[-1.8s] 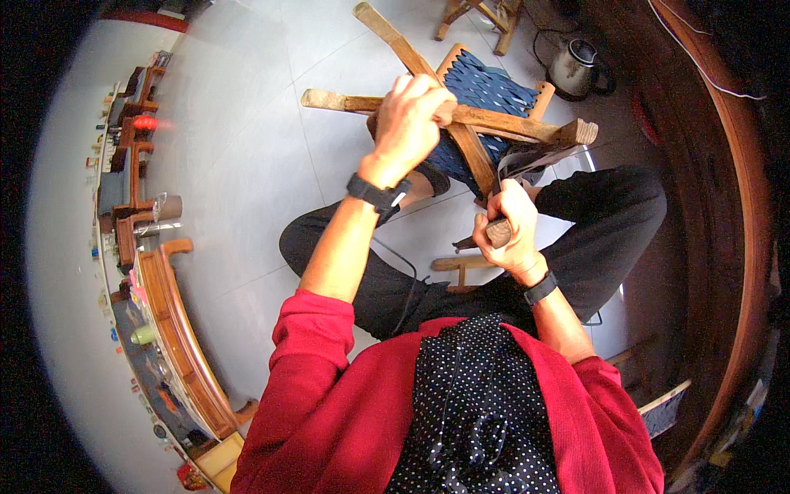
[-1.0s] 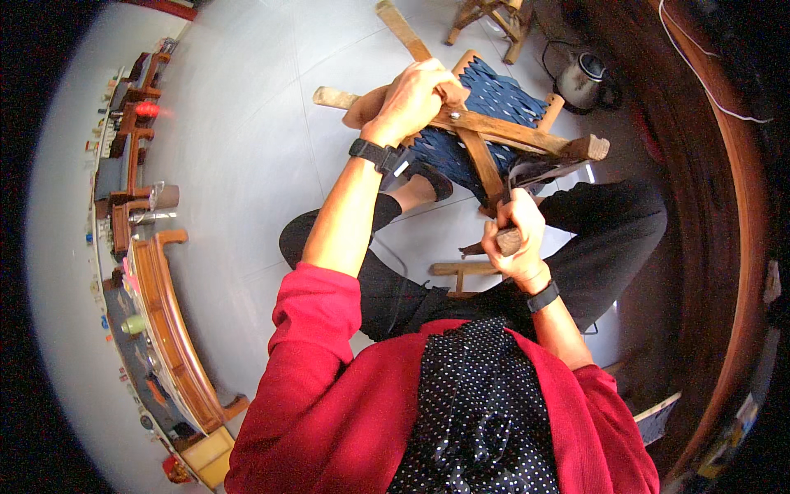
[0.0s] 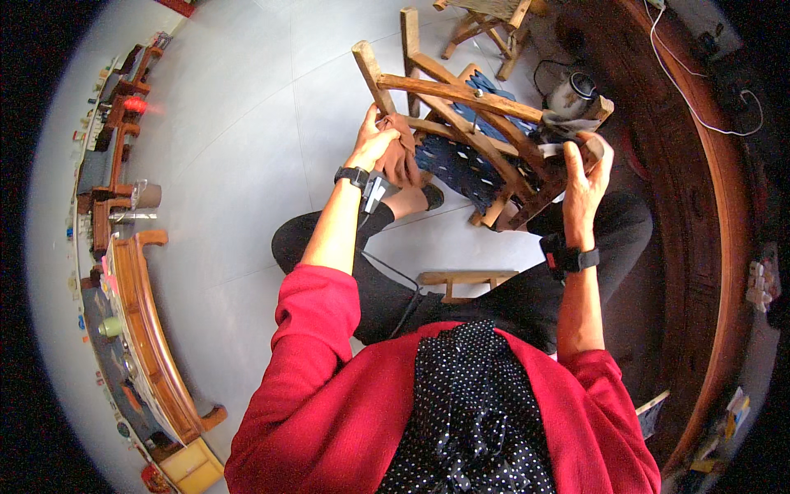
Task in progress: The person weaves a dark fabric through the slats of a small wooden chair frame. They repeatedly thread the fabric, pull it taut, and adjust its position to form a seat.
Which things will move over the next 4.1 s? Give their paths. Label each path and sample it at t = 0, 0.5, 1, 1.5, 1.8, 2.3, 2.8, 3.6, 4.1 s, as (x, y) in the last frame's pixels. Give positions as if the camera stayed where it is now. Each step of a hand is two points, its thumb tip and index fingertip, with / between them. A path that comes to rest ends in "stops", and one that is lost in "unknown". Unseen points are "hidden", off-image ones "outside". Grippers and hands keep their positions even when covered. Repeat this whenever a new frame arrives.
wooden folding stool with gray straps: (481, 117) (492, 115) (494, 131) (495, 133) (495, 131) (503, 124) (500, 112) (486, 111) (482, 108)
brown cloth: (399, 151) (397, 146) (393, 144) (414, 124) (415, 136) (418, 125) (424, 133) (418, 130) (416, 134)
left hand: (395, 132)/(382, 104) (393, 122)/(385, 92) (379, 119)/(376, 104) (403, 94)/(395, 82) (405, 115)/(400, 105) (416, 106)/(414, 95) (417, 112)/(419, 108) (420, 103)/(422, 100) (412, 106)/(413, 96)
right hand: (558, 146)/(581, 136) (561, 132)/(568, 126) (563, 149)/(564, 146) (551, 158)/(562, 149) (546, 167)/(565, 151) (544, 167)/(570, 146) (534, 170)/(564, 137) (527, 168)/(555, 137) (524, 165)/(552, 133)

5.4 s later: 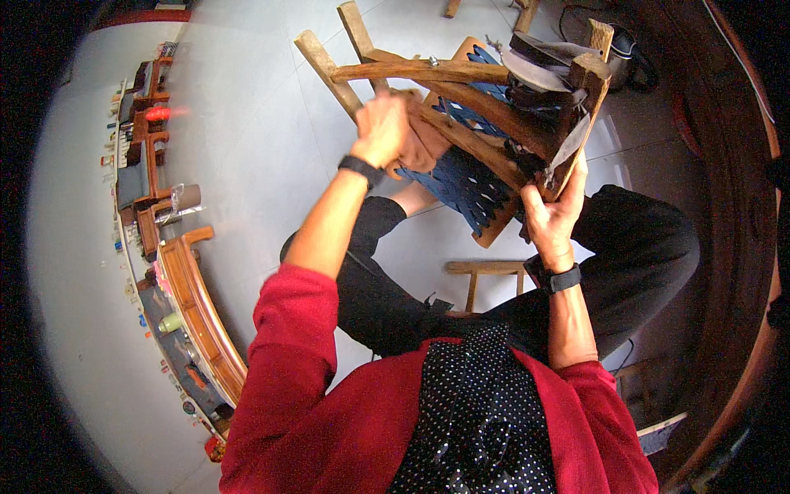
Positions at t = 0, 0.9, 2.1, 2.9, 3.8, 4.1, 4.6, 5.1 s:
brown cloth: (417, 136) (438, 141) (503, 203) (471, 184) (391, 137) (420, 122) (417, 128) (410, 131)
left hand: (398, 109)/(400, 98) (421, 127)/(425, 117) (496, 178)/(493, 174) (462, 152)/(463, 147) (391, 88)/(387, 82) (408, 118)/(413, 113) (405, 115)/(416, 109) (411, 119)/(408, 114)
right hand: (529, 184)/(566, 139) (530, 181)/(569, 136) (522, 165)/(562, 130) (531, 161)/(564, 128) (523, 172)/(559, 136) stops

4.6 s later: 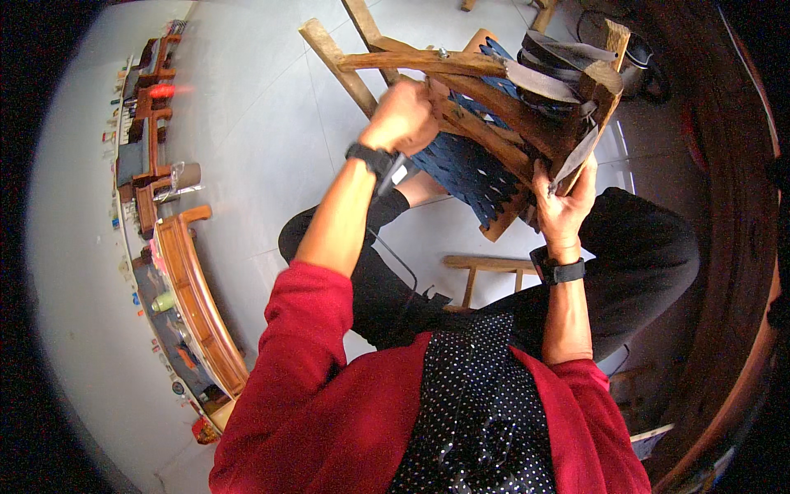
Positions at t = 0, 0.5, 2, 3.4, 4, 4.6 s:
brown cloth: (430, 114) (422, 116) (440, 125) (428, 150) (421, 148) (382, 137)
left hand: (419, 100)/(429, 95) (425, 104)/(421, 99) (431, 109)/(429, 107) (406, 130)/(411, 111) (426, 133)/(410, 121) (379, 126)/(369, 105)
right hand: (537, 169)/(573, 134) (536, 169)/(572, 134) (539, 163)/(572, 128) (523, 179)/(546, 146) stops

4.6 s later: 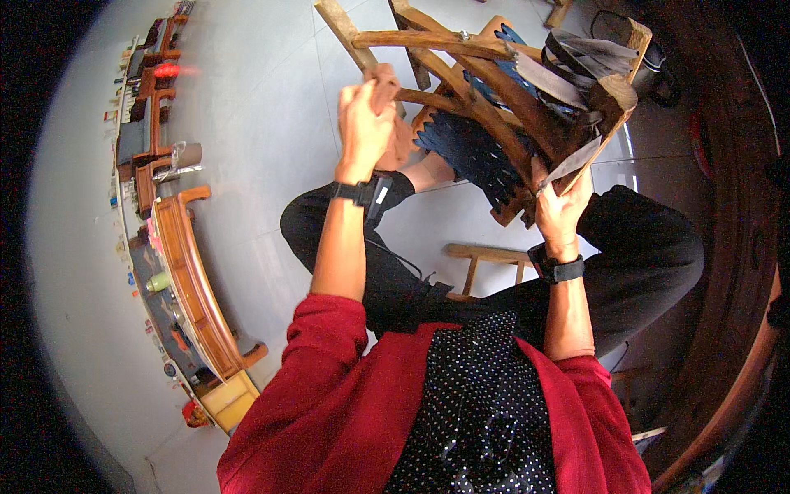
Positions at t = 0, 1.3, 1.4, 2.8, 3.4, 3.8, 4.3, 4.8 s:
wooden folding stool with gray straps: (488, 84) (481, 88) (482, 87) (485, 85) (508, 110) (514, 119) (526, 116) (521, 114)
brown cloth: (390, 117) (413, 105) (395, 99) (409, 102) (428, 130) stops
left hand: (388, 106)/(379, 85) (415, 114)/(416, 91) (409, 112)/(410, 90) (415, 111)/(413, 94) (465, 136)/(464, 116) (474, 144)/(474, 125) (475, 141)/(477, 124) (461, 134)/(466, 118)
right hand: (534, 164)/(558, 133) (521, 177)/(542, 147) (521, 176)/(542, 147) (525, 170)/(544, 148) (530, 211)/(554, 189) (508, 215)/(524, 194) (514, 217)/(525, 196) (518, 216)/(526, 201)

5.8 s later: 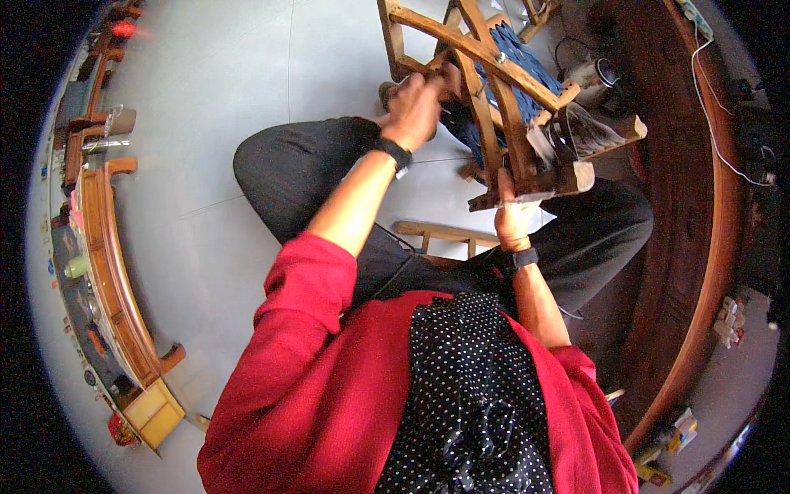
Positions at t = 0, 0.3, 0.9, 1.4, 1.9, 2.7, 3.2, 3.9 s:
wooden folding stool with gray straps: (504, 89) (507, 87) (511, 89) (517, 89) (515, 86) (506, 83) (485, 78) (454, 62)
brown cloth: (434, 84) (415, 96) (420, 102) (413, 104) (498, 185) (497, 163) (409, 118) (340, 101)
wooden stool with blue woven seat: (494, 91) (494, 91) (494, 91) (494, 91) (494, 91) (494, 91) (490, 75) (481, 76)
left hand: (435, 98)/(440, 85) (444, 108)/(446, 89) (444, 138)/(452, 120) (407, 113)/(399, 90) (511, 212)/(488, 176) (495, 175)/(485, 149) (401, 122)/(407, 112) (344, 113)/(324, 96)
right hand: (494, 176)/(515, 156) (495, 171)/(513, 155) (514, 163)/(534, 149) (506, 189)/(525, 161) (588, 141)/(594, 120) (588, 134)/(592, 112) (498, 184)/(506, 161) (403, 165)/(437, 115)

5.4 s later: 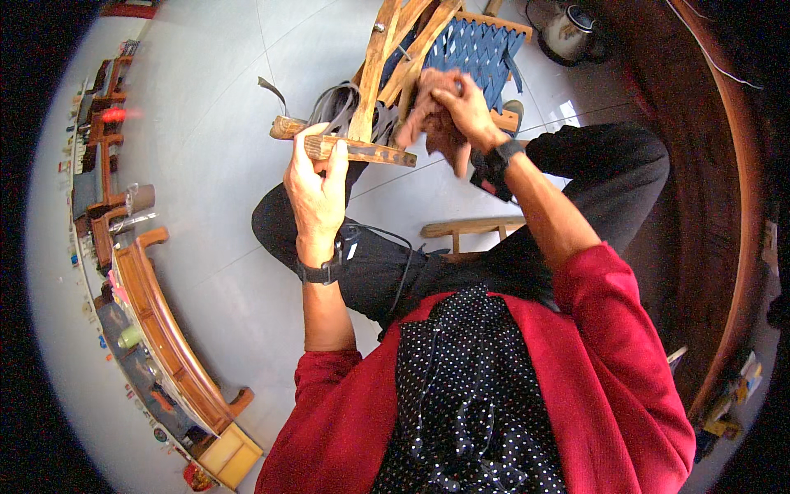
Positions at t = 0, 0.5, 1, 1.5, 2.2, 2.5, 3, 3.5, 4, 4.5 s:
wooden folding stool with gray straps: (380, 74) (380, 66) (376, 65) (370, 60) stops
brown cloth: (434, 117) (406, 123) (418, 159) (421, 126) (402, 124) (407, 89) (405, 116) (403, 77) (417, 106) (406, 101)
left hand: (341, 141)/(324, 125) (343, 140)/(332, 128) (356, 136)/(337, 125) (369, 144)/(346, 133) (369, 136)/(351, 130) (369, 134)/(351, 131) (372, 144)/(355, 140) (373, 130)/(360, 124) (368, 134)/(355, 125) (366, 131)/(357, 125)
right hand: (434, 88)/(440, 82) (403, 128)/(393, 98) (398, 143)/(394, 129) (418, 123)/(421, 112) (399, 128)/(394, 116) (406, 84)/(405, 74) (394, 111)/(394, 107) (398, 66)/(402, 53) (371, 89)/(365, 78) (357, 124)/(344, 121)

